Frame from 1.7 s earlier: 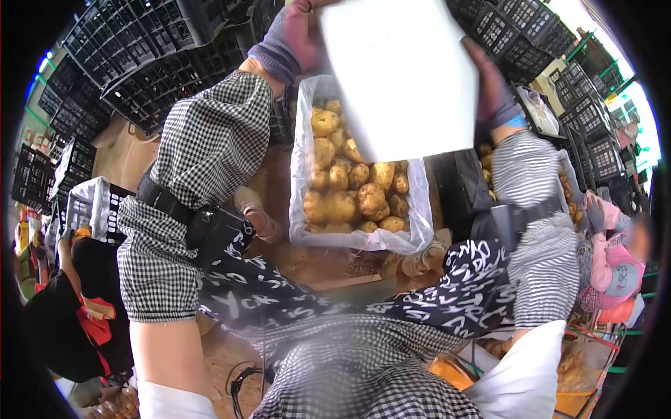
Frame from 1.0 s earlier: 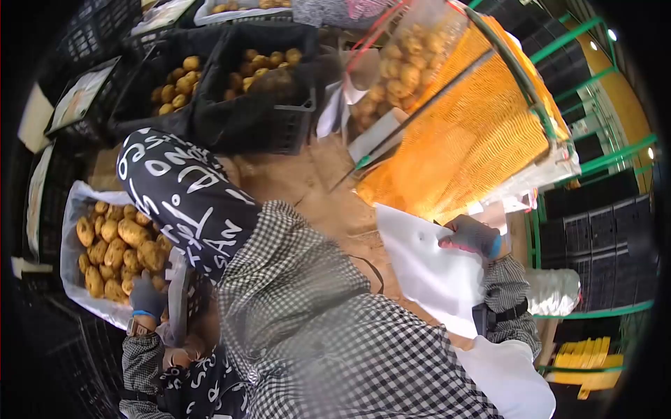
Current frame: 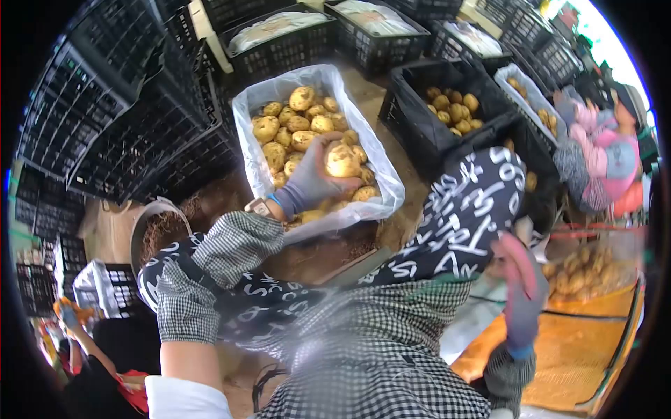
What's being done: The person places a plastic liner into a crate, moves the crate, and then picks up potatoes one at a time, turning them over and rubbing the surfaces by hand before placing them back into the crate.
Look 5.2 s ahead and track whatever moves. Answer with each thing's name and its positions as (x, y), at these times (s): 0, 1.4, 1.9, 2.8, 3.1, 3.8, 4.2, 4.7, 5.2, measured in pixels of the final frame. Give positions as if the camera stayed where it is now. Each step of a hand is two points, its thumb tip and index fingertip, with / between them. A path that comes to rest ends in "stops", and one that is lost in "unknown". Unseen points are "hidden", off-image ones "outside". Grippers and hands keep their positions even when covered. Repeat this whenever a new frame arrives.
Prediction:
small knife with green cord: hidden (349, 154) hidden hidden hidden (418, 137) (380, 125) (350, 159) (349, 158)
rounded yellow potato: (342, 161) (337, 177) (332, 169) (340, 168) (349, 165) hidden hidden hidden hidden
oval speckled potato: (305, 140) (305, 140) (305, 140) (305, 140) (305, 140) (323, 143) (338, 145) (341, 187) (343, 176)
left hand: (362, 184)/(341, 137) (336, 167)/(325, 160) (348, 179)/(323, 151) (346, 189)/(324, 155) (348, 188)/(335, 156) (300, 144)/(306, 129) (337, 162)/(329, 128) (338, 204)/(335, 167) (350, 186)/(343, 169)
right hand: (509, 264)/(504, 240) (349, 198)/(336, 157) (340, 195)/(340, 146) (357, 159)/(348, 143) (354, 172)/(345, 153) (417, 119)/(411, 110) (366, 140)/(367, 129) (351, 178)/(343, 163) (352, 161)/(349, 153)

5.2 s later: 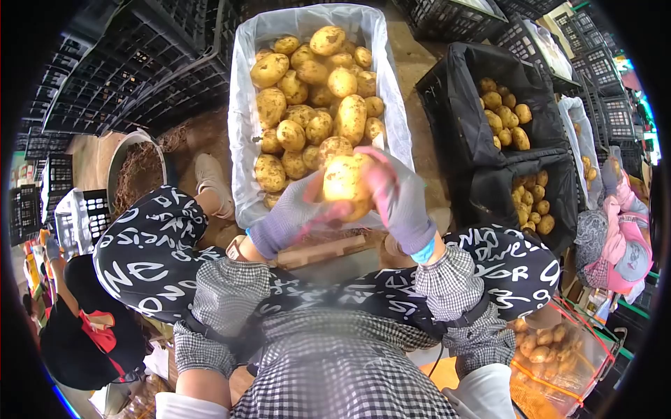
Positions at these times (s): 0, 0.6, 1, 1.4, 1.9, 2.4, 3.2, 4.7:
small knife with green cord: (364, 169) (362, 180) (356, 183) (358, 163) (359, 145) (473, 160) hidden (378, 134)
oval speckled potato: (347, 184) (326, 164) (331, 169) (341, 172) (341, 182) (515, 107) hidden hidden
long yellow potato: (351, 117) (351, 117) (351, 117) (351, 117) (351, 117) (353, 116) (335, 163) (341, 178)
left hand: (352, 212)/(351, 170) (321, 188)/(312, 134) (326, 190)/(320, 138) (327, 186)/(308, 123) (332, 191)/(331, 153) (366, 120)/(340, 110) (319, 174)/(311, 127) (330, 210)/(329, 152)
right hand: (366, 171)/(367, 152) (385, 192)/(357, 208) (381, 193)/(353, 205) (342, 196)/(343, 157) (338, 202)/(346, 148) (476, 144)/(472, 124) (347, 206)/(373, 134) (346, 209)/(363, 146)

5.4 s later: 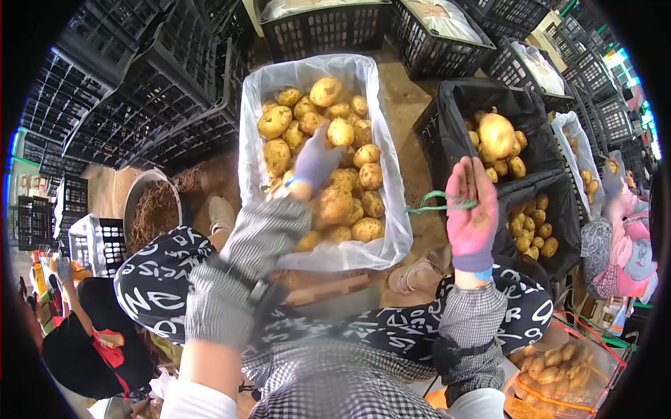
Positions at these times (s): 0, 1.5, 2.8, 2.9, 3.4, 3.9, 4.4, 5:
small knife with green cord: (464, 194) (460, 174) (383, 198) (379, 199) (370, 199) (404, 187) (437, 176) (451, 180)
small pale potato: (341, 132) (496, 133) hidden hidden hidden hidden hidden hidden
round dirt-speckled potato: hidden hidden (342, 223) (340, 224) (345, 236) (379, 216) hidden hidden
plump yellow potato: (275, 122) (275, 122) (275, 122) (275, 122) (275, 122) (275, 122) (281, 113) (356, 215)
left hand: (346, 149)/(328, 127) (319, 136)/(311, 113) (344, 258)/(332, 188) (335, 261)/(333, 190) (340, 265)/(346, 209) (345, 212)/(357, 192) (292, 118)/(283, 102) (357, 242)/(350, 177)
right hand: (489, 183)/(475, 163) (451, 184)/(447, 164) (345, 251)/(355, 197) (342, 250)/(353, 198) (360, 231)/(356, 209) (399, 208)/(389, 192) (446, 189)/(419, 180) (368, 236)/(373, 190)

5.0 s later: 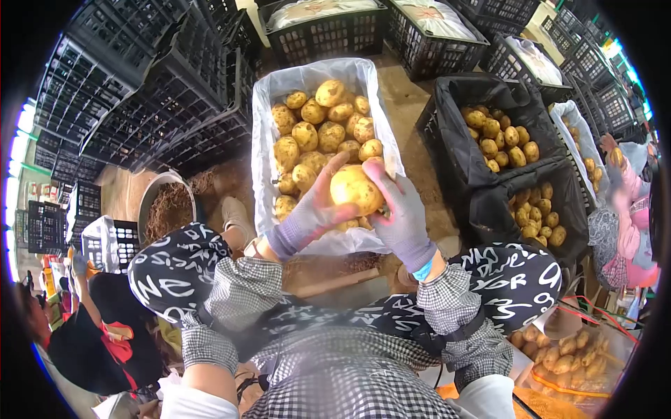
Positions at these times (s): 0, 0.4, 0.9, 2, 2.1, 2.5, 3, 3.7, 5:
small knife with green cord: (442, 155) (452, 158) (463, 161) hidden hidden (364, 182) hidden hidden hidden
plump yellow potato: (356, 190) (344, 192) (460, 124) hidden hidden hidden hidden hidden hidden
large muddy potato: hidden hidden hidden (339, 210) (340, 215) (339, 219) (332, 205) (331, 197) (336, 200)
left hand: (357, 207)/(350, 156) (355, 222)/(329, 154) (311, 156)/(298, 137) (331, 189)/(336, 179) (326, 192)/(336, 189) (328, 199)/(336, 194) (327, 204)/(326, 182) (323, 207)/(328, 179) (329, 207)/(333, 176)
right hand: (370, 211)/(370, 165) (364, 219)/(368, 167) (484, 147)/(458, 132) (340, 239)/(361, 176) (342, 240)/(358, 181) (363, 210)/(360, 190) (364, 201)/(361, 176) (366, 205)/(361, 177) (345, 229)/(353, 169)

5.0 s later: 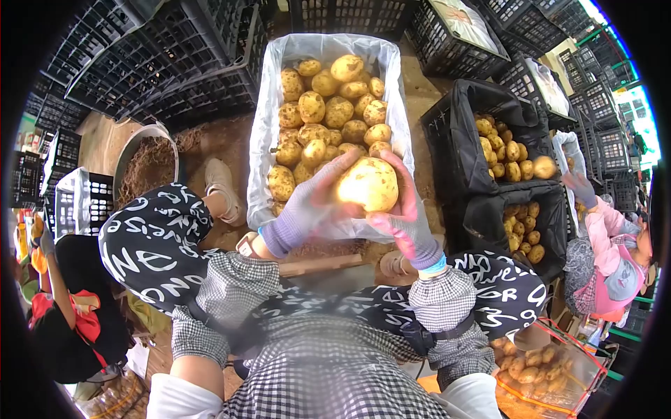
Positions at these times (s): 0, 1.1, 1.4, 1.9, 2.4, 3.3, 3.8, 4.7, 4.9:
small knife with green cord: hidden hidden hidden hidden (476, 173) (399, 159) hidden hidden (468, 179)
large muddy potato: (367, 185) (526, 127) (526, 127) (526, 127) (526, 127) (526, 127) (526, 127) (526, 127) hidden
oval yellow potato: (311, 107) (372, 144) (369, 183) (365, 182) (495, 138) hidden hidden hidden hidden
yellow potato with brown patches: (315, 153) (315, 153) (315, 153) (315, 153) (315, 153) (363, 188) (361, 187) (436, 152) (512, 121)
left hand: (347, 190)/(350, 156) (375, 134)/(369, 111) (375, 197)/(380, 158) (366, 208)/(359, 150) (305, 141)/(295, 127) (359, 186)/(362, 167) (359, 212)/(354, 149) (292, 138)/(303, 137) (336, 189)/(325, 156)
right hand: (373, 220)/(382, 155) (387, 183)/(395, 152) (365, 211)/(393, 157) (369, 213)/(387, 160) (498, 170)/(485, 144) (371, 212)/(385, 167) (371, 207)/(374, 167) (429, 187)/(428, 158) (480, 169)/(478, 148)

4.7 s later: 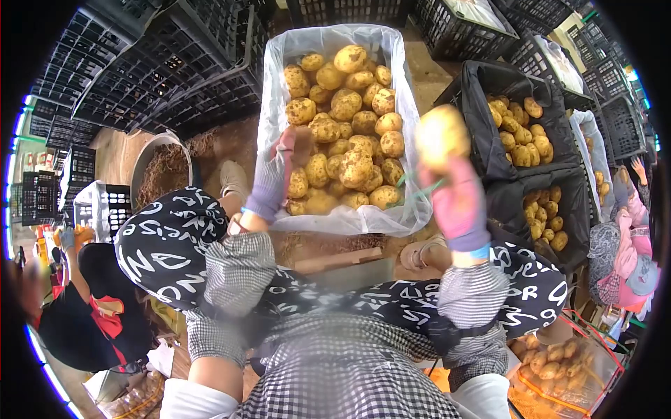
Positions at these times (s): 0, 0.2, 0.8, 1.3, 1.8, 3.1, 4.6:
yellow potato with brown patches: (442, 138) (522, 99) hidden hidden hidden hidden hidden
blemished yellow potato: hidden hidden (370, 176) (358, 194) (352, 192) hidden hidden
left hand: (292, 135)/(305, 133) (345, 183)/(332, 150) (360, 191)/(363, 144) (324, 185)/(355, 166) (335, 185)/(363, 176) (317, 215)/(316, 202) (369, 201)/(359, 153)
right hand: (438, 177)/(436, 145) (493, 153)/(490, 131) (371, 209)/(382, 158) (388, 184)/(382, 160) (369, 199)/(362, 171) unknown

